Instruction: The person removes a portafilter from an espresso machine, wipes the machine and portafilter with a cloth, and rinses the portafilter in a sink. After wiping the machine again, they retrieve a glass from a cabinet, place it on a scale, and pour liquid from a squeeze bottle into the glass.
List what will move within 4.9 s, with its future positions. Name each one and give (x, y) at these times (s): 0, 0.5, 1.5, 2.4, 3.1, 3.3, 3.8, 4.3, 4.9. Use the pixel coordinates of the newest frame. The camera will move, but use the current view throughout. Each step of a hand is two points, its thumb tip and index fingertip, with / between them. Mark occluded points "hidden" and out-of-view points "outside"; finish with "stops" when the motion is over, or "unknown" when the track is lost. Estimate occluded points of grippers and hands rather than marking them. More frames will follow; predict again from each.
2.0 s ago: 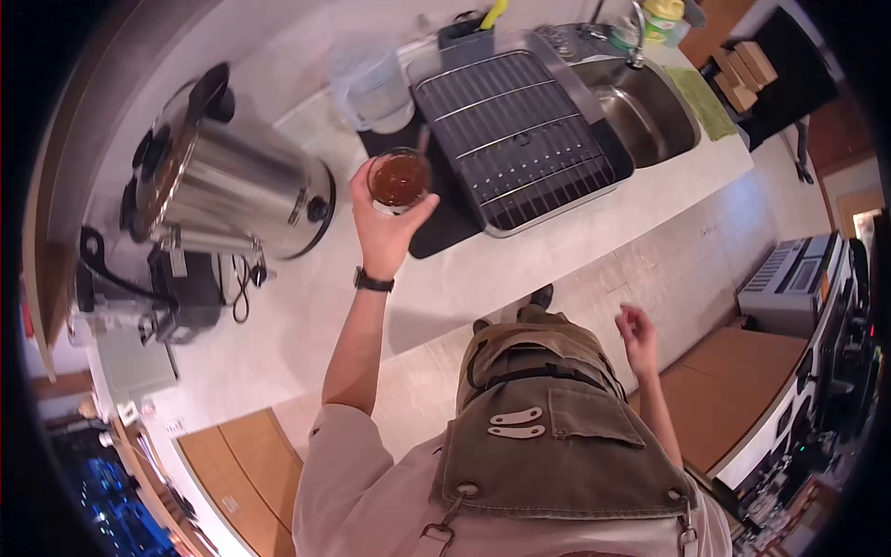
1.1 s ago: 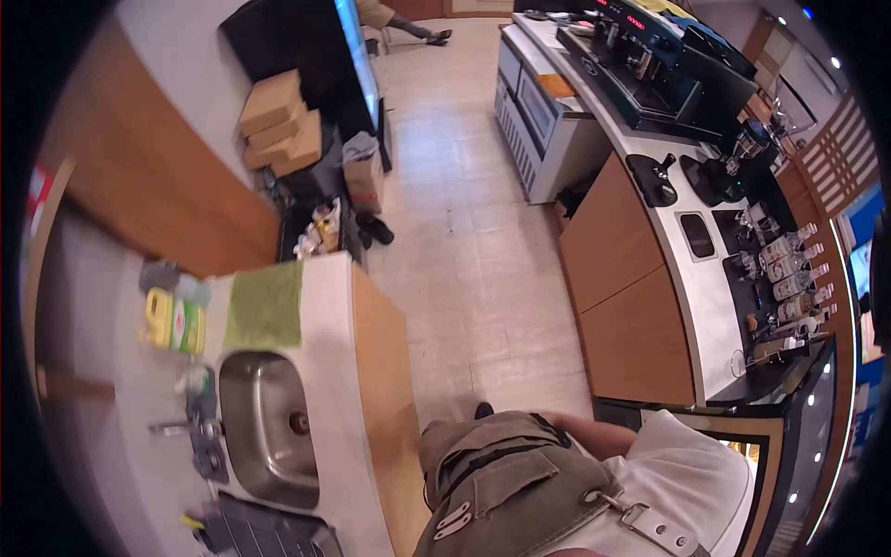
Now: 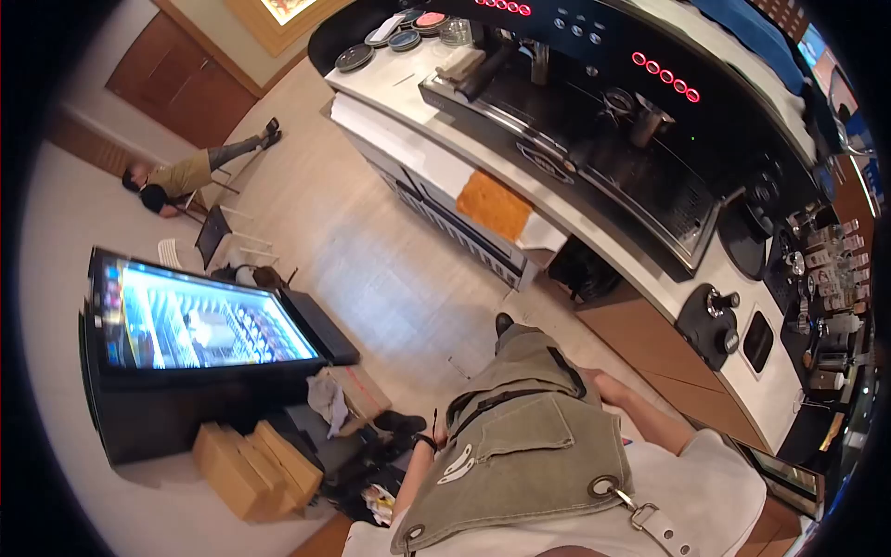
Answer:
steel portafilter with black handle: (483, 67) (483, 67) (483, 69) (498, 84) (532, 109) (533, 100) (530, 105) (492, 83) (490, 73)
orange cloth: (493, 205) (493, 205) (493, 205) (482, 203) (450, 156) (469, 190) (466, 186) (439, 147) (439, 147)
left hand: (463, 406)/(465, 401) (387, 294)/(397, 303) (364, 184)/(367, 190) (481, 195)/(475, 190) (444, 141)/(456, 145) (459, 169)/(464, 169) (446, 167)/(448, 164) outside outside
right hand: (574, 382)/(561, 375) (519, 294)/(510, 294) (455, 63)/(459, 70) (477, 84)/(481, 87) (506, 129)/(527, 118) (515, 126)/(519, 108) (519, 134)/(507, 106) (476, 81)/(477, 81) (469, 62)/(476, 72)

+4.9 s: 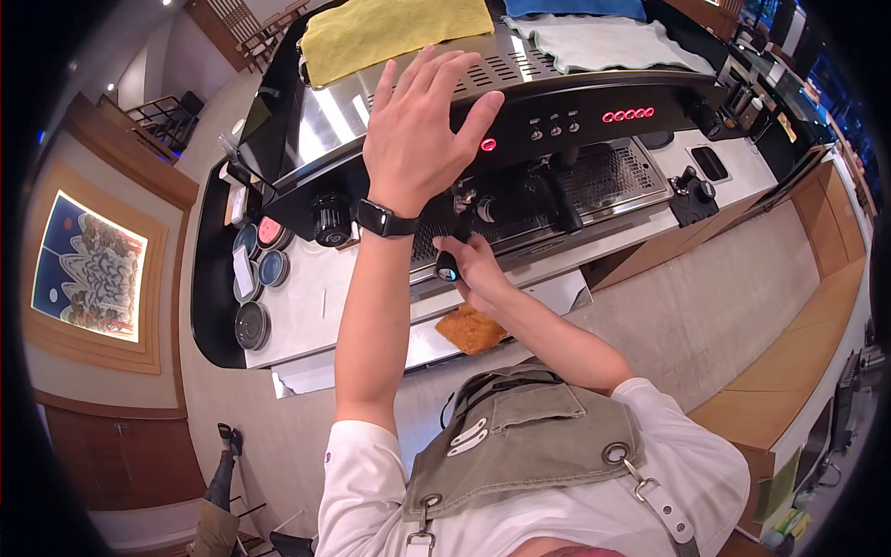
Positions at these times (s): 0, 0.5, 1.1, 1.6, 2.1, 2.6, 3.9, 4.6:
steel portafilter with black handle: (458, 230) (472, 218) (455, 220) (479, 226) (487, 229) (506, 221) (492, 228) (492, 228)
orange cloth: (471, 329) (471, 329) (471, 329) (471, 329) (471, 329) (470, 326) (439, 349) (459, 373)
left hand: (498, 98)/(473, 58) (497, 103)/(474, 68) (496, 140)/(484, 72) (492, 139)/(482, 74) (492, 130)/(480, 68) (454, 335)/(443, 328) (423, 334)/(435, 326) (441, 361)/(445, 360)
right hand: (437, 239)/(448, 242) (465, 218)/(460, 221) (461, 209)/(457, 210) (497, 258)/(477, 252) (492, 258)/(486, 244) (513, 255)/(516, 215) (504, 246)/(488, 251) (486, 263)/(492, 274)

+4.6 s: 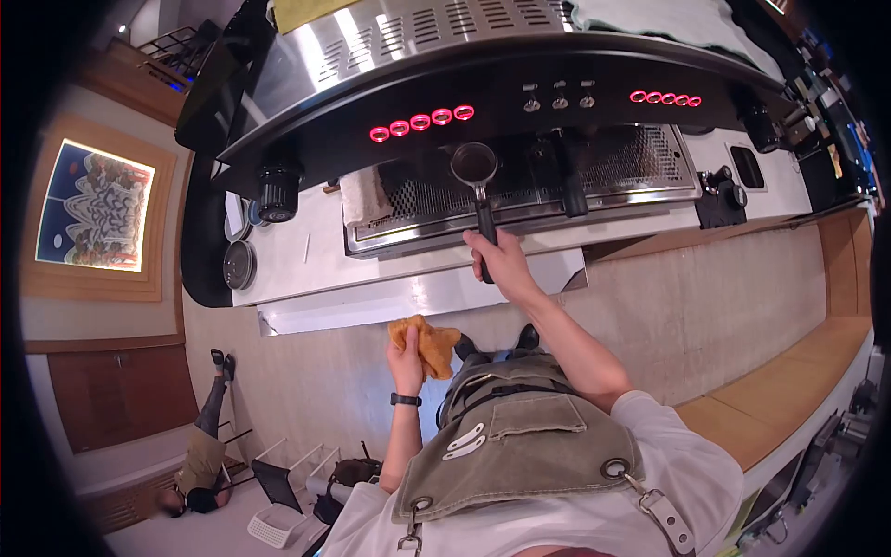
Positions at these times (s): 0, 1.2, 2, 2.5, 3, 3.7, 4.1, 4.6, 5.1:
steel portafilter with black handle: (480, 198) (483, 199) (701, 426) (738, 477) (793, 499) (789, 496) (782, 482) (804, 513) (791, 488)
orange cloth: (427, 344) (447, 283) (689, 408) (744, 466) (796, 473) (820, 377) stops
left hand: (411, 328)/(417, 326) (424, 264)/(453, 256) (710, 388)/(708, 406) (753, 469)/(749, 477) (809, 464)/(801, 478) (828, 368)/(826, 377) stops
right hand: (467, 236)/(473, 249) (468, 231)/(473, 249) (679, 440)/(663, 450) (731, 471)/(727, 470) (792, 488)/(788, 488) (787, 488)/(782, 490) (780, 477)/(776, 481) (809, 496)/(804, 500) (789, 480)/(784, 483)

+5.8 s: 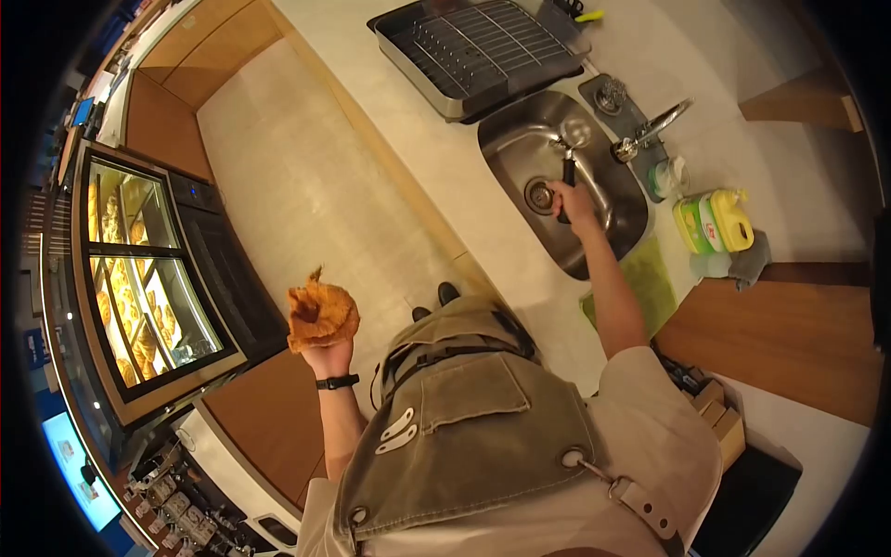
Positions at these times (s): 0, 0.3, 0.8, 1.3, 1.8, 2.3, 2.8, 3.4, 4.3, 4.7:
steel portafilter with black handle: (568, 160) (657, 115) (587, 139) (553, 178) (658, 105) (562, 156) (564, 172) (660, 152) (617, 161) (604, 119)
left hand: (295, 314)/(305, 292) (293, 308)/(303, 287) (286, 314)/(295, 293) (287, 316)/(296, 294) (289, 307)/(299, 285) (286, 310)/(298, 288) (293, 296)/(305, 274) stops
right hand: (552, 183)/(557, 199) (601, 121)/(610, 144) (563, 173)/(570, 186) (541, 196)/(547, 206) (602, 112)/(609, 139) (545, 190)/(554, 209) (546, 192)/(555, 202) (605, 133)/(607, 153) (576, 145)/(578, 163) (579, 143)/(586, 165)

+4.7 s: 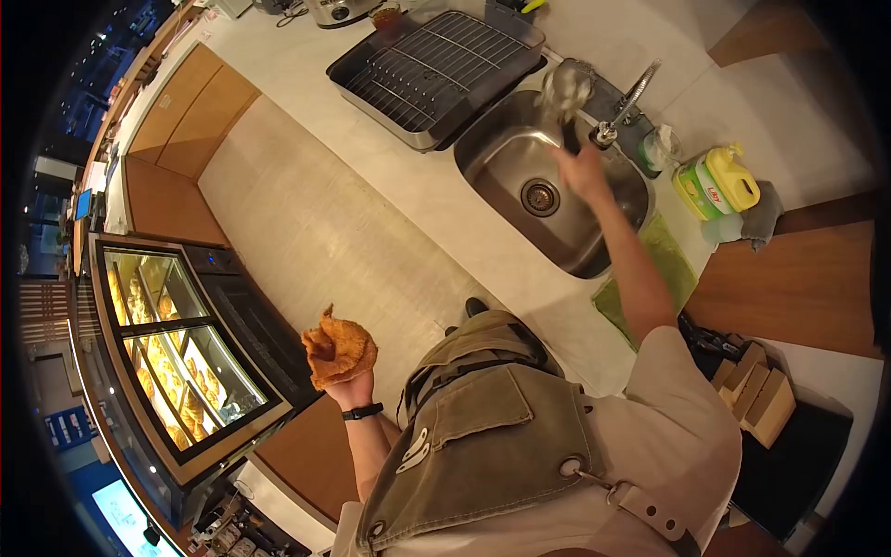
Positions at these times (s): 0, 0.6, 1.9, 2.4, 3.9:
steel portafilter with black handle: (568, 111) (537, 186) (419, 207) (315, 421) outside
orange cloth: (340, 350) (343, 349) (372, 253) (311, 453) outside
left hand: (311, 351)/(317, 328) (313, 354)/(319, 330) (346, 267)/(361, 233) (272, 456)/(281, 445) outside
right hand: (548, 144)/(562, 163) (538, 220)/(541, 227) (448, 235)/(455, 219) (353, 413)/(334, 409) outside

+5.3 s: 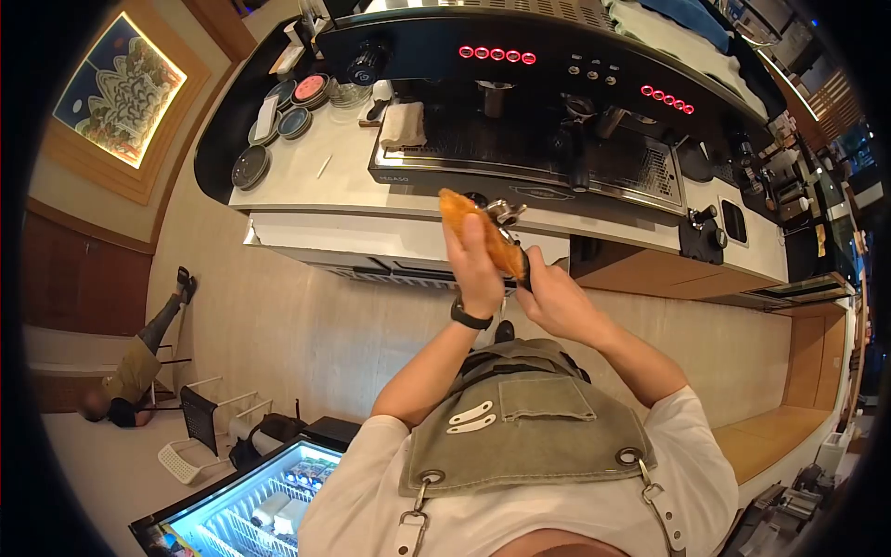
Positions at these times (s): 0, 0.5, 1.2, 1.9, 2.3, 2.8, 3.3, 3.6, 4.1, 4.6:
steel portafilter with black handle: (507, 230) (565, 208) (515, 178) (519, 205) (537, 218) (511, 220) (464, 233) (453, 233) (540, 276) (570, 257)
orange cloth: (479, 234) (523, 194) (477, 193) (498, 180) (490, 193) (487, 211) (452, 242) (443, 230) (460, 105) (515, 132)
left hand: (472, 216)/(475, 206) (510, 216)/(520, 205) (474, 123)/(499, 133) (495, 200)/(501, 193) (471, 164)/(501, 168) (491, 190)/(505, 193) (457, 226)/(474, 228) (451, 222)/(463, 224) (474, 117)/(469, 97) (554, 146)/(558, 129)
right hand: (520, 290)/(529, 268) (582, 264)/(580, 258) (554, 208)/(561, 187) (498, 260)/(506, 255) (515, 264)/(518, 255) (489, 262)/(493, 259) (458, 281)/(458, 278) (439, 282)/(443, 278) (517, 320)/(521, 314) (555, 297)/(559, 290)

